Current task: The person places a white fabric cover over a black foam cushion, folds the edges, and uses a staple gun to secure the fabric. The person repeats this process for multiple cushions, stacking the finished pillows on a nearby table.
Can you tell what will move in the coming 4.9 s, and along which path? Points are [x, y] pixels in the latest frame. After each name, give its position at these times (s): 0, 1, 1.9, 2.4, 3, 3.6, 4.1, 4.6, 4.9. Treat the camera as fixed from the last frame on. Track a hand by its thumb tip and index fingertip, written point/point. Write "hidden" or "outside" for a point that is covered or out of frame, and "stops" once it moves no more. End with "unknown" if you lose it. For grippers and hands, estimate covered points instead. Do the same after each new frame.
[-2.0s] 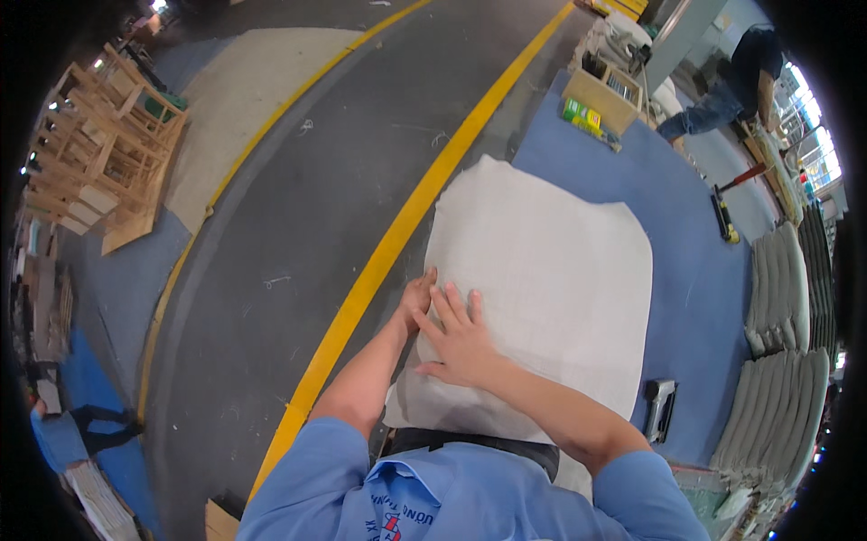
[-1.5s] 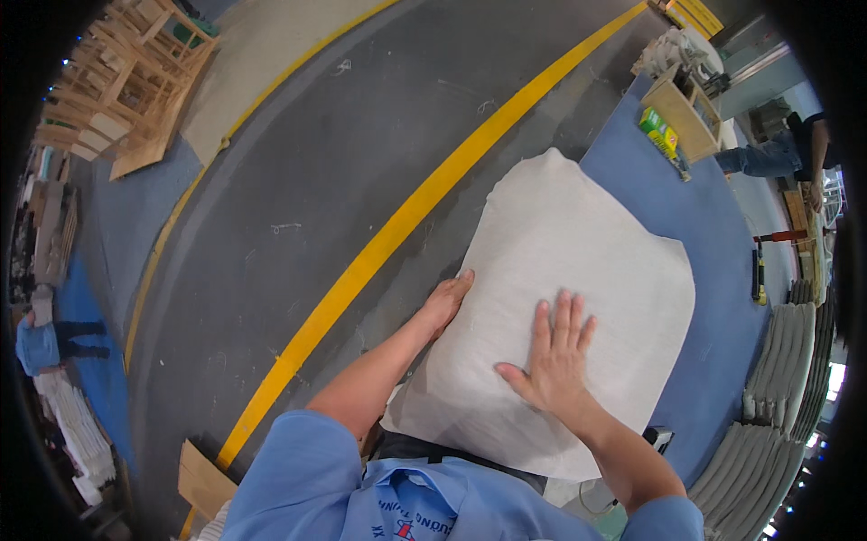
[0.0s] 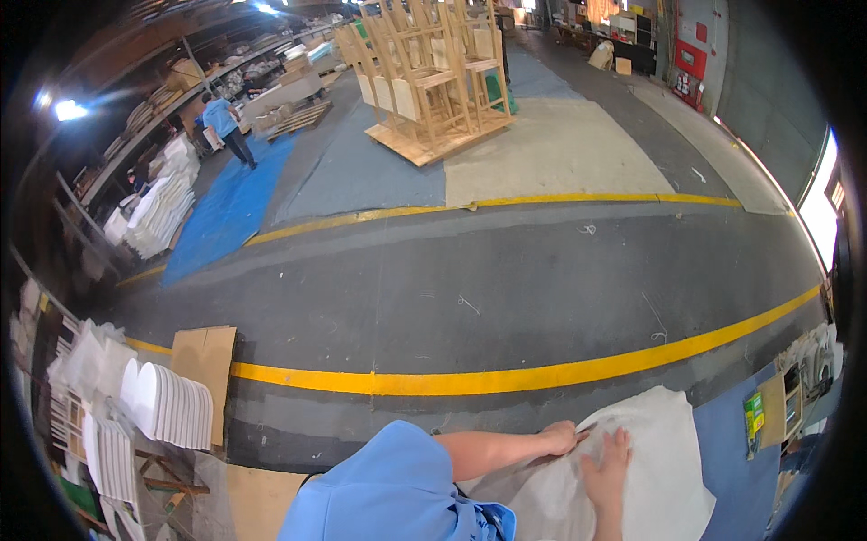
black-backed seat cushion with white fabric cover: [616, 480] outside outside outside outside outside [612, 540] stops
left hand: [593, 432]/[570, 442] [630, 476]/[628, 460] outside outside outside outside outside stops
right hand: [584, 457]/[609, 436] outside outside outside outside outside outside outside outside

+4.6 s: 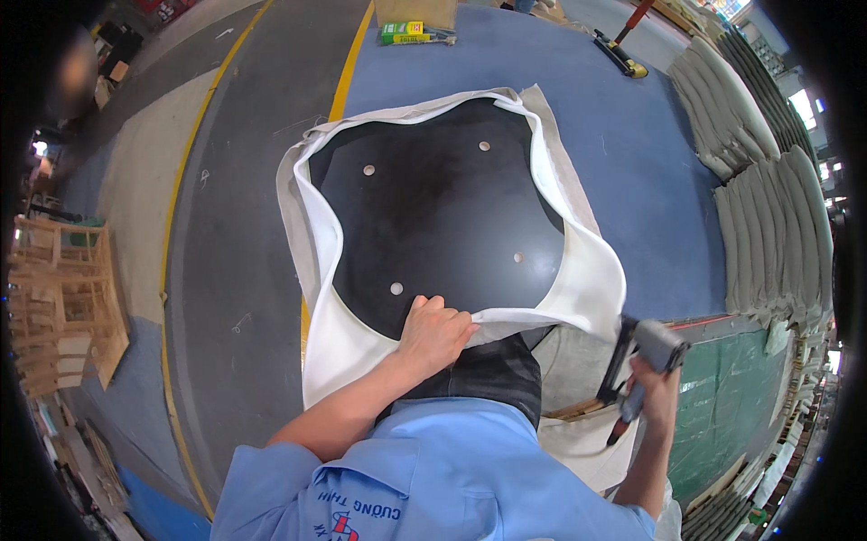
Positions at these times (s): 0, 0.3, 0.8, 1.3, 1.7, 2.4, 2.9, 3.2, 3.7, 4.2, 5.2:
black-backed seat cushion with white fabric cover: [440, 223] [446, 226] [445, 223] [447, 220] [445, 226] [449, 218] [443, 213] [359, 155] [417, 224] [581, 242] [616, 260]
silver pneumatic staple gun: [643, 365] [536, 375] [516, 358] [522, 350] [675, 270] [663, 280] [653, 287] stops
left hand: [474, 328]/[458, 332] [482, 327]/[468, 331] [484, 326]/[467, 331] [478, 324]/[464, 326] [354, 285]/[353, 282] [305, 236]/[309, 235] [307, 200]/[305, 208] [239, 24]/[237, 32] outside [508, 61]/[498, 24] [580, 280]/[604, 21]
right hand: [634, 361]/[640, 341] [514, 389]/[523, 348] [487, 376]/[501, 341] [504, 374]/[522, 327] [664, 283]/[687, 246] [595, 216]/[604, 200] [531, 242]/[555, 237] [416, 297]/[435, 278] outside outside/[560, 48] [710, 103]/[626, 143]

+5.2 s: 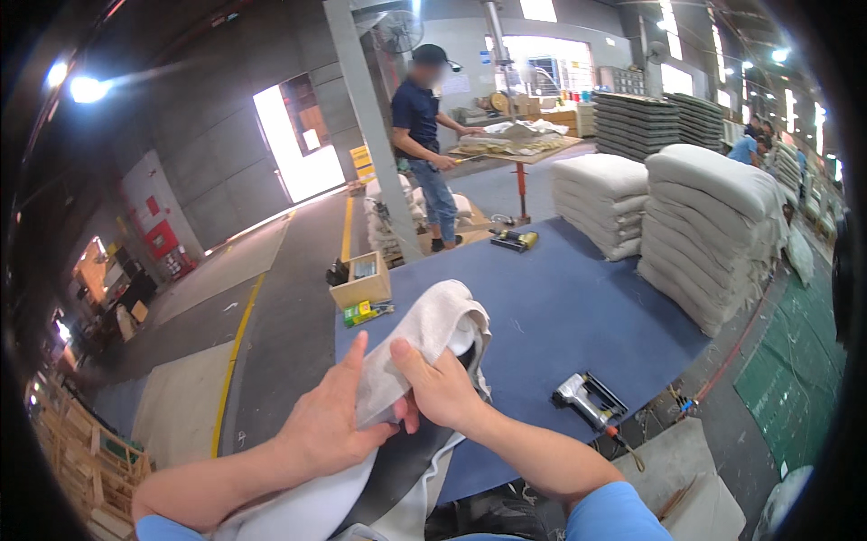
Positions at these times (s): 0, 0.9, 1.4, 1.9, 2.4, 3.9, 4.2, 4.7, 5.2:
black-backed seat cushion with white fabric cover: [400, 419] [394, 426] [395, 424] [396, 374] [440, 361] [377, 353] [361, 371] [329, 424] [319, 492]
left hand: [392, 433]/[355, 337] [401, 434]/[410, 374] [371, 458]/[372, 422] [429, 257]/[442, 255] [434, 350]/[420, 255] [367, 333]/[362, 278] [357, 337]/[351, 283] [325, 411]/[307, 339] [309, 442]/[264, 371]
right hand: [395, 339]/[387, 375] [422, 331]/[420, 375] [392, 390]/[402, 393] [401, 396]/[404, 351] [355, 390]/[357, 340] [354, 412]/[343, 361] [360, 427]/[339, 378] [339, 468]/[325, 423] [340, 453]/[337, 414]

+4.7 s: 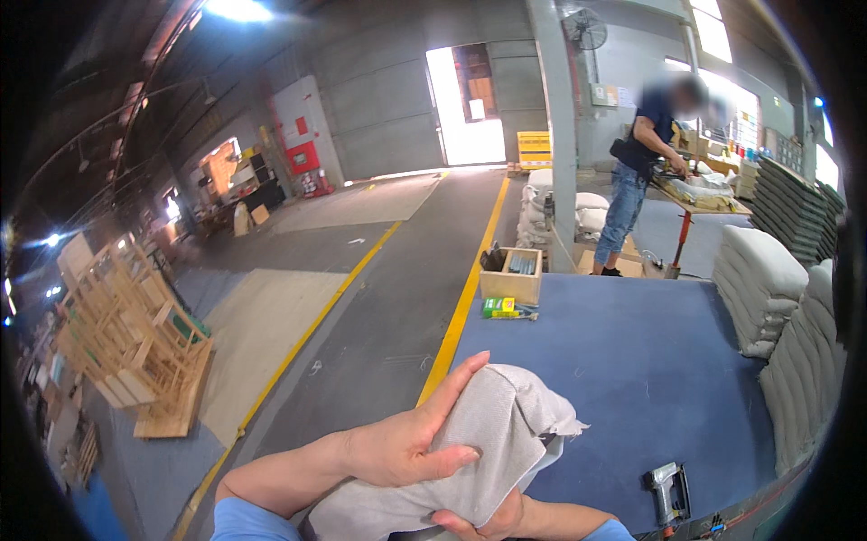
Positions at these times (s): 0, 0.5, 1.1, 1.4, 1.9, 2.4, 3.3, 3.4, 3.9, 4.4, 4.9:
black-backed seat cushion with white fabric cover: [467, 460] [411, 518] [454, 484] [449, 476] [508, 430] [458, 472] [393, 492] [390, 495] [353, 519] [358, 519] [362, 522]
silver pneumatic staple gun: [667, 492] [667, 492] [667, 492] [667, 492] [667, 492] [667, 492] [669, 490] [674, 487] [578, 507] [405, 531] [409, 529]
left hand: [482, 458]/[486, 355] [442, 481]/[421, 381] [489, 398]/[498, 324] [560, 353]/[555, 269] [555, 432]/[520, 286] [457, 493]/[441, 386] [288, 477]/[285, 421] [291, 488]/[286, 429] [342, 480]/[324, 399] [372, 469]/[359, 378] [371, 473]/[355, 382]
right hand: [444, 497]/[459, 450] [468, 500]/[472, 441] [493, 466]/[505, 454] [493, 487]/[501, 459] [475, 488]/[481, 466] [447, 503]/[443, 495] [657, 499]/[670, 486] [661, 493]/[675, 477] [565, 517]/[577, 468] [421, 525]/[404, 465] [426, 522]/[412, 465]

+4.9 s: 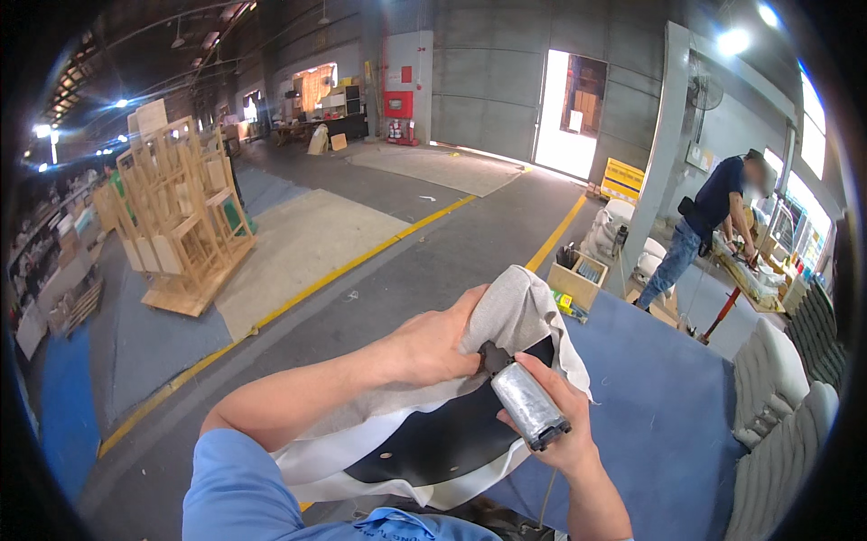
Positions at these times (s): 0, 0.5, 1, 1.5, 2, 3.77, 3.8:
black-backed seat cushion with white fabric cover: [440, 413] [419, 411] [399, 415] [403, 419] [432, 340] [522, 382] [535, 396]
silver pneumatic staple gun: [526, 400] [619, 464] hidden hidden hidden [618, 491] [618, 491]
left hand: [475, 364]/[484, 287] [407, 373]/[401, 311] [381, 396]/[375, 334] [326, 419]/[319, 369] [312, 369]/[297, 283] [556, 417]/[562, 364] [571, 420]/[576, 367]
right hand: [502, 421]/[522, 359] [610, 466]/[622, 438] [594, 443]/[603, 416] [528, 403]/[527, 391] [618, 303]/[609, 297] [660, 414]/[648, 398] [664, 416]/[652, 402]

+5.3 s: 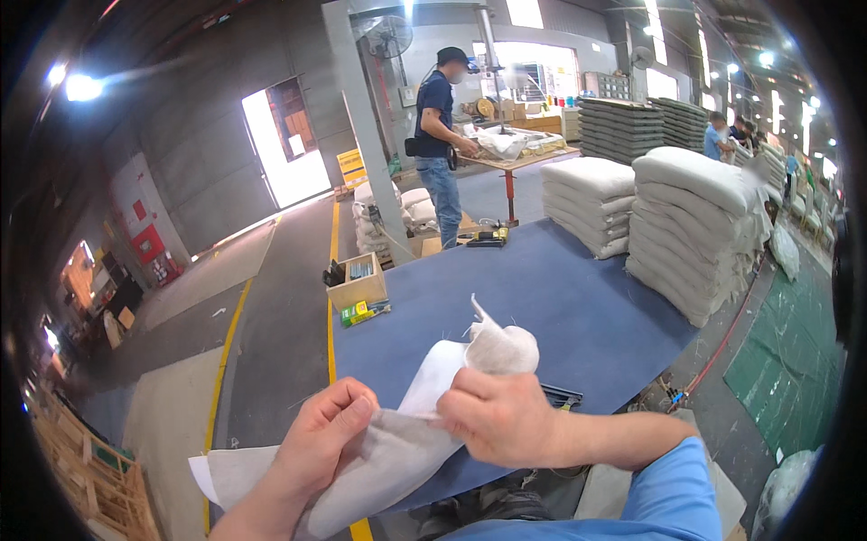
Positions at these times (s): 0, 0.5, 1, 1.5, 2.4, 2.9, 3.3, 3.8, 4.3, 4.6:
black-backed seat cushion with white fabric cover: [393, 440] [451, 441] [511, 421] [475, 428] [464, 436] [468, 438] [460, 447] [433, 436] [440, 480] [463, 471]
left hand: [372, 403]/[375, 413] [478, 409]/[462, 401] [514, 427]/[504, 409] [464, 426]/[465, 412] [468, 456]/[435, 456] [456, 439]/[458, 457] [448, 439]/[452, 452] [461, 438]/[461, 454] [468, 437]/[478, 450] [478, 429]/[485, 447]
right hand: [439, 424]/[457, 416] [470, 464]/[481, 458] [436, 514]/[459, 501] [361, 521]/[366, 505] [357, 500]/[364, 486] [363, 515]/[361, 495] [577, 412]/[568, 355] [422, 494]/[404, 428] [456, 438]/[441, 396] [492, 393]/[496, 383]

